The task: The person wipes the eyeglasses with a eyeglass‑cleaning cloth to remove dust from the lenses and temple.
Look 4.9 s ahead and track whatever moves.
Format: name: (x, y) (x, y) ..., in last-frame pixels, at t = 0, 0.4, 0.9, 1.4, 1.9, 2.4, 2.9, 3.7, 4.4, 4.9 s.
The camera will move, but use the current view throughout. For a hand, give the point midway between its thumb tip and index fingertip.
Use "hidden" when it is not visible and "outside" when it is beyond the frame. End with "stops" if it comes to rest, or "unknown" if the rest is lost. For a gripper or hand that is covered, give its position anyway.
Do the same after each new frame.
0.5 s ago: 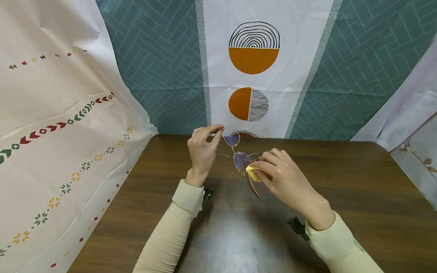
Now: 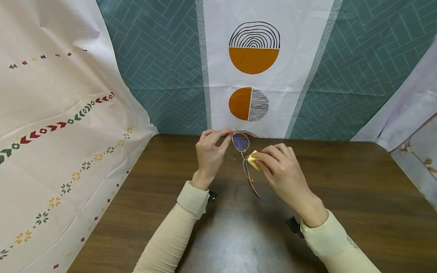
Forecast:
thin gold wire-frame eyeglasses: (243, 155) (241, 156) (237, 154) (236, 150) (241, 144) (239, 140) (240, 138) (240, 139) (240, 140) (247, 140)
yellow cleaning cloth: (253, 160) (248, 165) (246, 170) (246, 171) (266, 160) (272, 161) (267, 160) (262, 166) (258, 168) (267, 162)
left hand: (230, 131) (231, 132) (226, 130) (220, 127) (219, 127) (216, 126) (216, 127) (217, 127) (217, 128) (223, 133)
right hand: (252, 160) (247, 167) (243, 174) (244, 175) (262, 159) (271, 154) (274, 153) (260, 156) (254, 160) (264, 153)

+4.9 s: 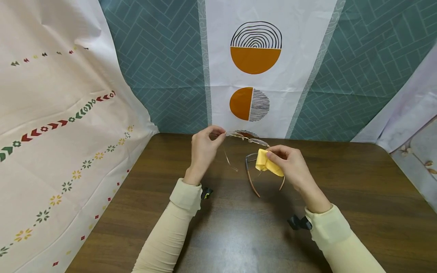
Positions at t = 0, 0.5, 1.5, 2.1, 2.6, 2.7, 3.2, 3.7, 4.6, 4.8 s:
thin gold wire-frame eyeglasses: (247, 140) (251, 144) (249, 158) (251, 161) stops
yellow cleaning cloth: (268, 162) (272, 158) (270, 163) (271, 160) (269, 156) (272, 154) (269, 151) (267, 153) stops
left hand: (223, 133) (230, 141) (247, 160) (248, 164) (247, 162) (247, 160) (248, 158) stops
right hand: (265, 153) (272, 151) (269, 157) (271, 152) (272, 144) (276, 141) (274, 143) (269, 148) (271, 152) (271, 152)

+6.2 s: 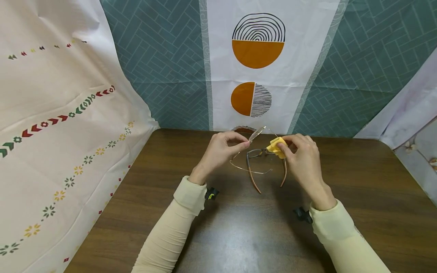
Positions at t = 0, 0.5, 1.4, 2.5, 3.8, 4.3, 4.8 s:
thin gold wire-frame eyeglasses: (251, 144) (250, 142) (248, 135) (248, 137) (250, 138) (248, 134) (243, 130)
yellow cleaning cloth: (277, 147) (278, 145) (278, 142) (288, 140) (279, 141) (281, 138) (284, 138)
left hand: (248, 144) (246, 142) (239, 132) (241, 135) (246, 137) (240, 131) (234, 128)
right hand: (279, 143) (280, 142) (281, 140) (290, 137) (282, 138) (285, 136) (287, 136)

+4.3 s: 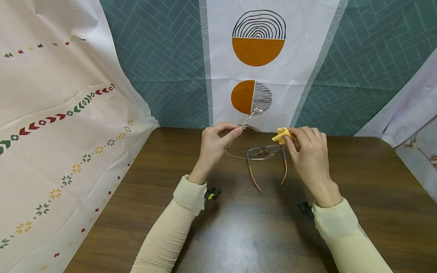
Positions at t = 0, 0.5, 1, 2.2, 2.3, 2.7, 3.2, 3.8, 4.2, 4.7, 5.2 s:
thin gold wire-frame eyeglasses: (248, 132) (243, 128) (246, 131) (253, 139) (252, 137) (248, 133) (248, 133) (247, 134) (244, 129) (249, 136) (248, 137)
yellow cleaning cloth: (281, 136) (284, 136) (290, 135) (276, 142) (277, 142) (277, 139) (287, 135) (289, 135) (297, 133) (258, 160) (252, 164)
left hand: (240, 129) (234, 126) (237, 128) (250, 140) (247, 136) (241, 130) (240, 132) (240, 133) (236, 128) (244, 135) (245, 136)
right hand: (285, 134) (287, 134) (293, 132) (279, 138) (280, 138) (281, 137) (290, 132) (293, 132) (299, 130) (259, 156) (251, 160)

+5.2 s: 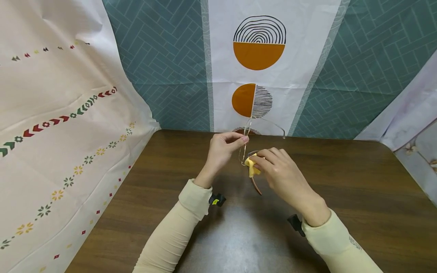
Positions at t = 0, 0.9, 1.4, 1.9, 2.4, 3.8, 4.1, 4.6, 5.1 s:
thin gold wire-frame eyeglasses: (249, 140) (248, 139) (242, 135) (242, 134) (239, 132) (247, 136) (248, 137) (242, 134) (241, 132)
yellow cleaning cloth: (253, 167) (252, 168) (257, 163) (265, 160) (273, 156) (251, 164) (249, 167) (257, 163) (262, 160)
left hand: (246, 139) (246, 138) (238, 133) (236, 133) (233, 131) (244, 135) (244, 136) (236, 132) (234, 131)
right hand: (252, 162) (249, 166) (255, 163) (263, 160) (272, 153) (249, 161) (248, 164) (255, 162) (261, 159)

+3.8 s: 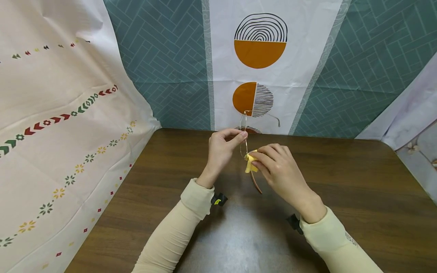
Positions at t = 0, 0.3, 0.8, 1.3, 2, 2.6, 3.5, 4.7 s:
thin gold wire-frame eyeglasses: (248, 135) (248, 136) (242, 133) (241, 131) stops
yellow cleaning cloth: (251, 163) (250, 165) (257, 161) (263, 159) (269, 155) (264, 163) (274, 156) (274, 161)
left hand: (244, 133) (245, 134) (237, 131) (235, 130) (237, 131) (236, 129) stops
right hand: (250, 160) (249, 162) (256, 160) (261, 158) (270, 154) (263, 161) (274, 155) (273, 159)

